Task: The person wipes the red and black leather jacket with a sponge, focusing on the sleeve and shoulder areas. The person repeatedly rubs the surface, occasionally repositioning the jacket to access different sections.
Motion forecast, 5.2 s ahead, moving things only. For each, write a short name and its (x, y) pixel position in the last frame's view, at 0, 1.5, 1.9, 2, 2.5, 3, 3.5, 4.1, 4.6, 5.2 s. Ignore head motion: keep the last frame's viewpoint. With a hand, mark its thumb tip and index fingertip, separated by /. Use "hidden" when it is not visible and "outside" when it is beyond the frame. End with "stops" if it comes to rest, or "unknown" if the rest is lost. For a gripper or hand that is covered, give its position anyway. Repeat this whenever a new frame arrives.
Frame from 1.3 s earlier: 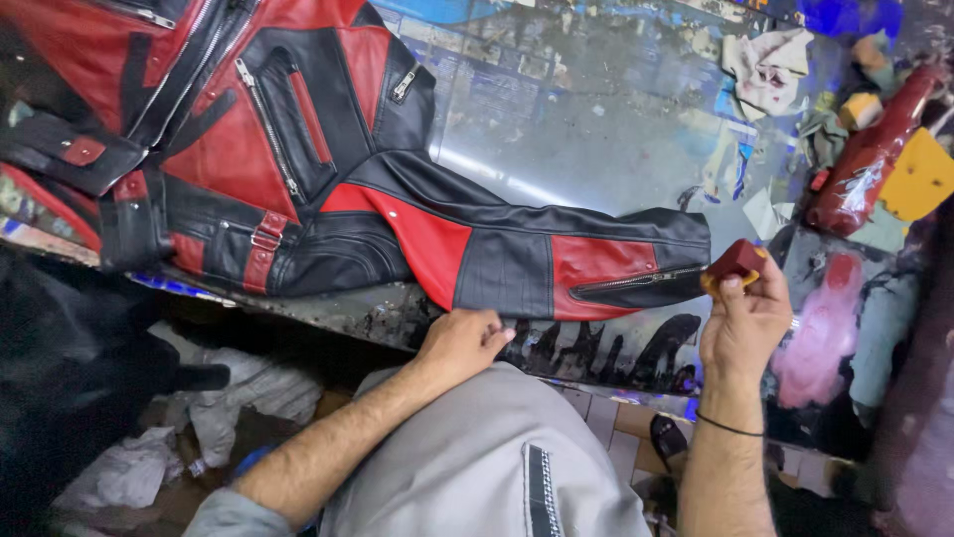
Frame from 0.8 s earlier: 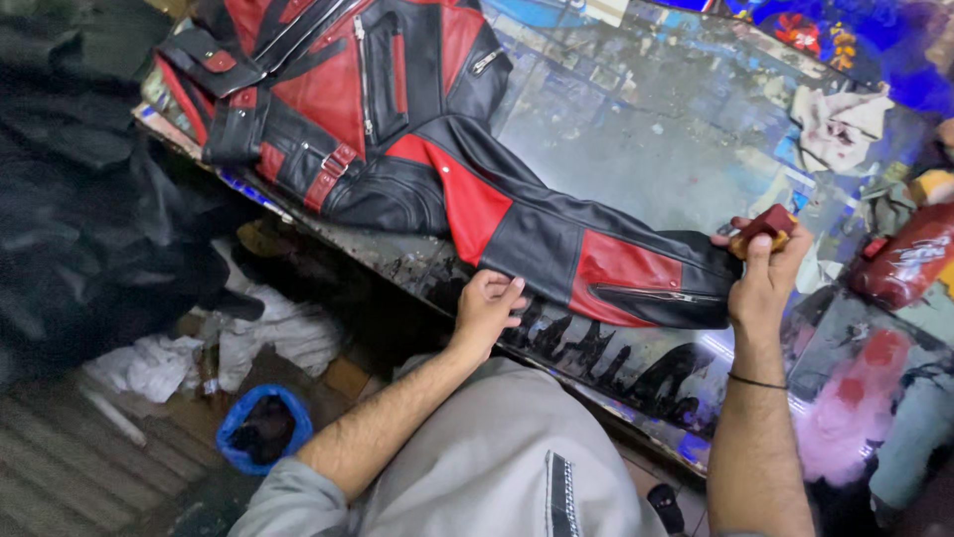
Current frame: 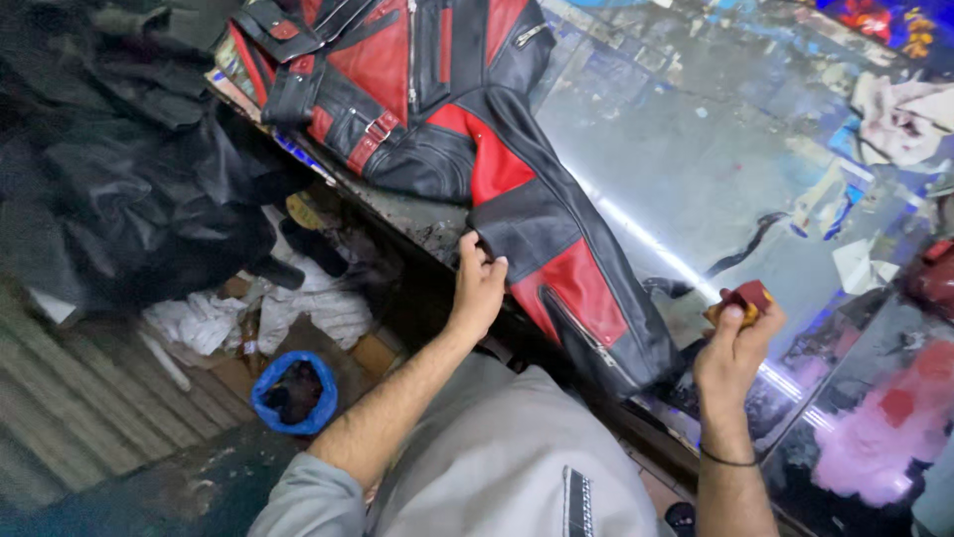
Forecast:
red and black leather jacket: (438, 92) (441, 84) (440, 77) (443, 77) (470, 91) (475, 107) (465, 122) stops
red-stained yellow sponge: (741, 304) (650, 317) (649, 318) (650, 320) (670, 320) (689, 346) (675, 384) (635, 347) (621, 359) (608, 364)
left hand: (503, 261)/(483, 234) (519, 277)/(511, 255) (521, 273)/(514, 255) (526, 273)/(521, 258) (544, 294)/(548, 279) (556, 324)/(570, 309) (559, 334)/(575, 323) (557, 342)/(582, 326) stops
right hand: (736, 304)/(755, 290) (658, 328)/(659, 303) (656, 331)/(657, 306) (659, 332)/(657, 307) (680, 332)/(676, 305) (698, 362)/(699, 334) (684, 402)/(685, 375) (631, 356)/(647, 334) (617, 360)/(624, 339) (609, 370)/(617, 345)

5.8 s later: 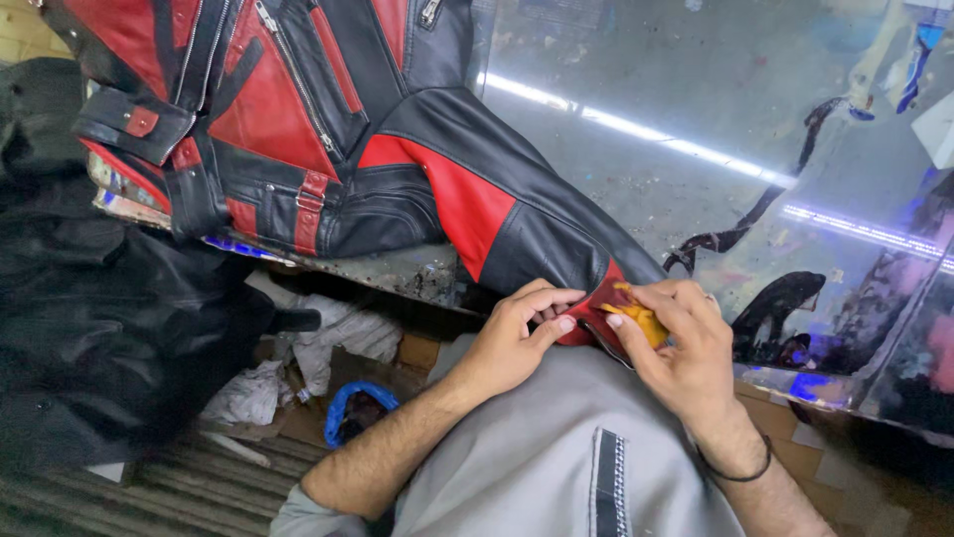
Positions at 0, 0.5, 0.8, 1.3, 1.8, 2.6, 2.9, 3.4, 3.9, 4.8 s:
red and black leather jacket: (353, 127) (341, 130) (340, 134) (342, 133) (345, 135) (349, 137) (354, 138) (348, 136) (337, 141) (368, 136)
red-stained yellow sponge: (634, 315) (635, 303) (631, 312) (618, 323) (612, 325) (641, 292) (640, 281) (623, 289) (627, 312) (774, 380)
left hand: (572, 324)/(582, 292) (572, 326)/(581, 295) (571, 325)/(581, 292) (569, 324)/(583, 291) (563, 322)/(580, 292) (558, 317)/(575, 296) (554, 316)/(572, 296) (550, 315)/(566, 295) (550, 315)/(568, 290) (529, 279)/(533, 255)
right hand: (620, 316)/(640, 290) (620, 304)/(637, 284) (612, 311)/(629, 293) (611, 319)/(622, 300) (604, 322)/(616, 301) (625, 290)/(637, 272) (629, 279)/(639, 259) (616, 292)/(619, 267) (607, 314)/(620, 291) (801, 387)/(782, 360)

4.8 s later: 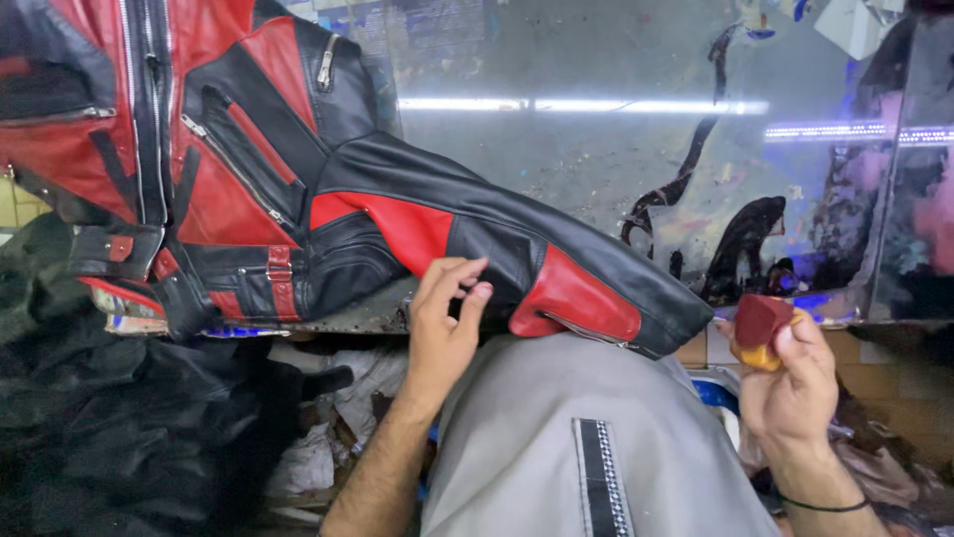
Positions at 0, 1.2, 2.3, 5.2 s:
red and black leather jacket: (295, 197) (295, 197) (243, 237) (345, 239)
red-stained yellow sponge: (762, 330) (835, 261) (806, 127) hidden
left hand: (483, 286)/(482, 262) (299, 199)/(294, 185) (254, 302)/(234, 292) (523, 258)/(506, 182)
right hand: (788, 331)/(766, 308) (853, 281)/(837, 256) (830, 125)/(843, 95) outside

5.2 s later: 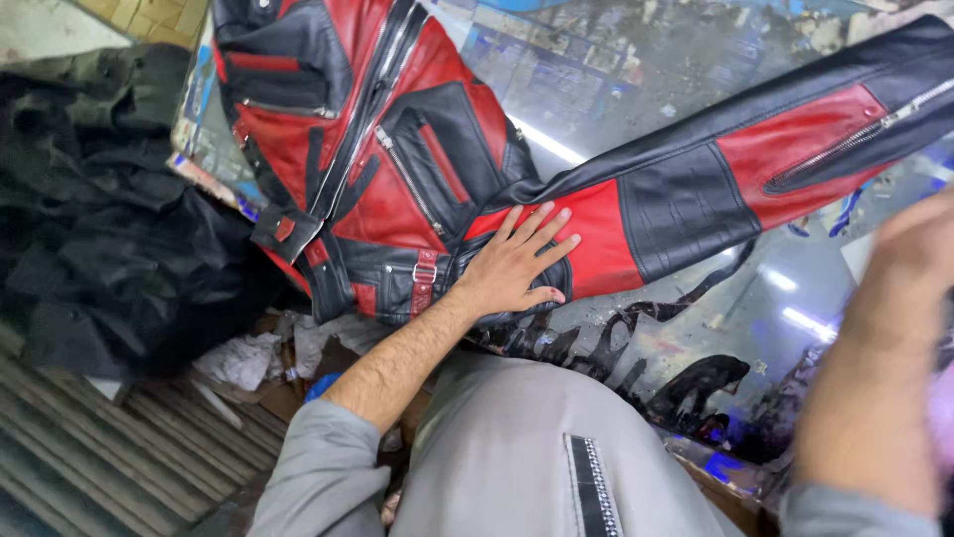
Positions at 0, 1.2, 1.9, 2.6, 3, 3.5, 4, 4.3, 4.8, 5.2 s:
red and black leather jacket: (459, 212) (455, 174) (489, 214) (483, 252) (483, 252) (483, 252) (483, 252) (483, 252) (483, 252) (509, 259)
red-stained yellow sponge: hidden (643, 260) (740, 298) (703, 298) (880, 480) outside outside outside (925, 502) (662, 391)
left hand: (561, 301)/(576, 235) (549, 191)/(529, 162) (593, 305)/(629, 234) (581, 289)/(615, 238) (579, 304)/(615, 259) (584, 326)/(622, 282) (583, 333)/(613, 288) (579, 305)/(597, 274) (591, 283)/(614, 267) (676, 230)/(690, 161)
right hand: outside/(899, 124) (653, 266)/(657, 241) (753, 316)/(755, 290) (719, 316)/(719, 291) (874, 482)/(920, 479) outside outside outside (912, 503)/(942, 501) (689, 402)/(691, 379)

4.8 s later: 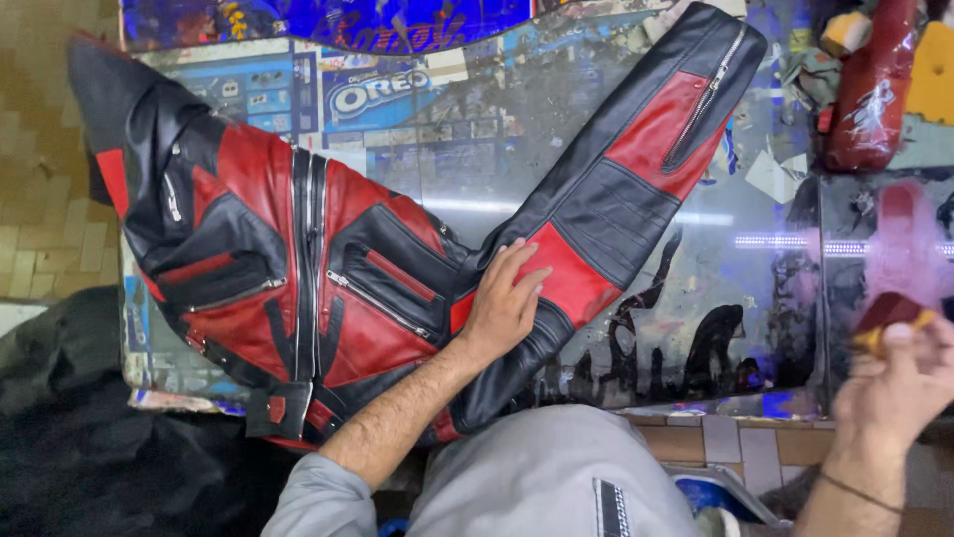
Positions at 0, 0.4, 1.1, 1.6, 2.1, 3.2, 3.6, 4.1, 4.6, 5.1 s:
red and black leather jacket: (432, 309) (464, 303) (455, 291) (453, 284) (454, 286) (446, 276) (452, 277) (457, 265) stops
red-stained yellow sponge: (887, 324) (645, 345) (626, 315) (622, 311) (619, 292) (630, 331) (628, 324) (611, 317) (607, 333) (632, 337)
left hand: (539, 287)/(550, 265) (584, 211)/(566, 153) (590, 204)/(577, 163) (578, 250)/(587, 228) (578, 257)/(593, 225) (592, 251)/(593, 242) (594, 252)/(602, 236) (606, 247)/(604, 236) (608, 246)/(604, 244) (607, 245)/(603, 246)
right hand: (878, 330)/(898, 316) (669, 343)/(661, 323) (626, 301)/(639, 303) (619, 297)/(631, 304) (615, 281)/(627, 292) (622, 333)/(648, 328) (633, 331)/(649, 317) (628, 327)/(628, 306) (603, 334)/(625, 333) (647, 340)/(648, 329)

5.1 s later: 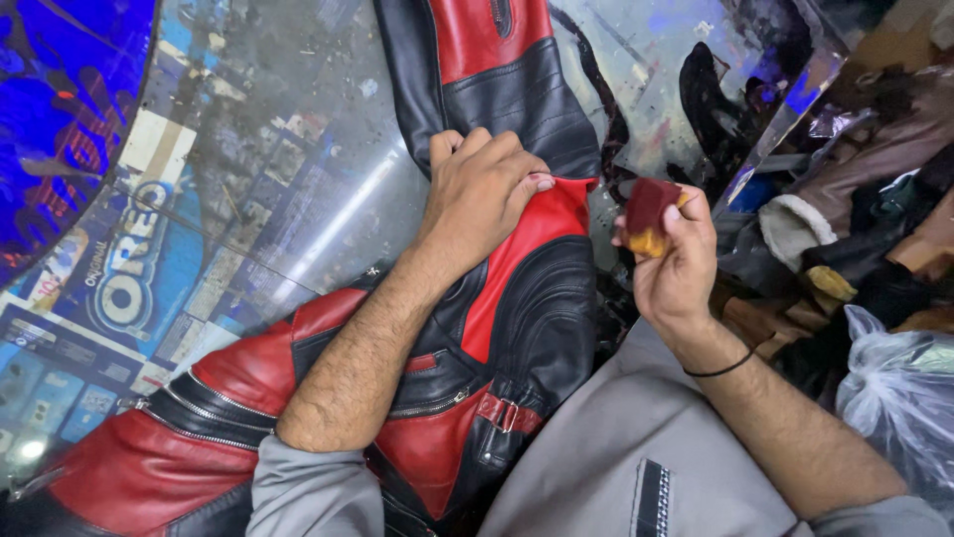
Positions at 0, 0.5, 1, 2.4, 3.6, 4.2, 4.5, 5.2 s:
red and black leather jacket: (444, 371) (470, 391) (504, 381) (444, 411) (457, 423) (449, 413) (448, 406) (455, 402)
red-stained yellow sponge: (651, 216) (661, 202) (674, 190) (624, 194) (613, 249) (601, 222) (616, 218) (631, 213)
left hand: (545, 180)/(541, 179) (559, 198)/(549, 186) (559, 192)/(546, 158) (483, 289)/(431, 285) (519, 291)/(502, 266) (511, 265)/(501, 253) (533, 260)/(510, 238) (547, 229)/(536, 222)
right hand: (669, 208)/(658, 191) (690, 204)/(679, 169) (700, 188)/(680, 166) (649, 185)/(618, 165) (634, 237)/(605, 218) (626, 219)/(602, 193) (636, 213)/(613, 188) (651, 209)/(633, 184)

